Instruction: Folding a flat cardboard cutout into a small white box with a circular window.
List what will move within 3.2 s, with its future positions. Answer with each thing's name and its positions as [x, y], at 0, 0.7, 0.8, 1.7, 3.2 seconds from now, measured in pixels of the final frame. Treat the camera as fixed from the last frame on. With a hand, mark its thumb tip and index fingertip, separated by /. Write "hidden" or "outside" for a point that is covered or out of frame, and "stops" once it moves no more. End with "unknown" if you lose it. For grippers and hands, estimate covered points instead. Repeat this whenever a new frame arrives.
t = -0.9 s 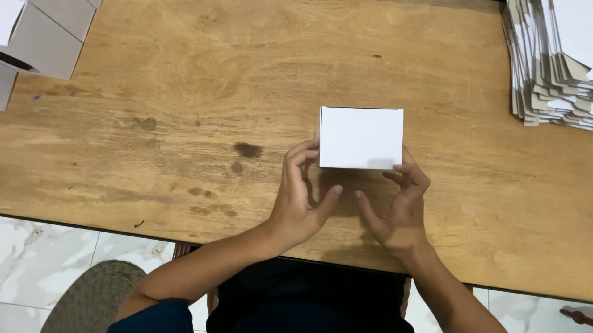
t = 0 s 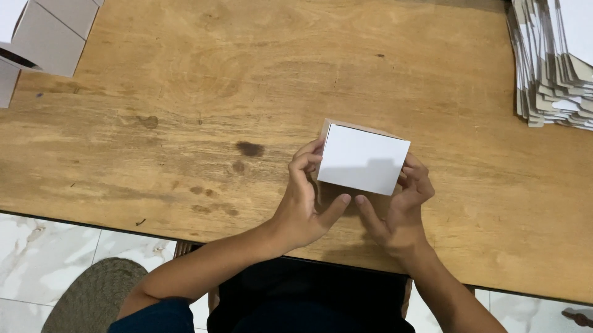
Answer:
white cardboard box with circular window: [363, 158] [361, 165] [361, 160] [354, 166] outside
left hand: [350, 198]/[323, 158] [351, 199]/[325, 153] [352, 198]/[325, 147] [328, 196]/[311, 136] outside
right hand: [361, 194]/[407, 165] [362, 191]/[409, 160] [360, 192]/[409, 160] [361, 205]/[404, 159] [45, 134]/[20, 75]

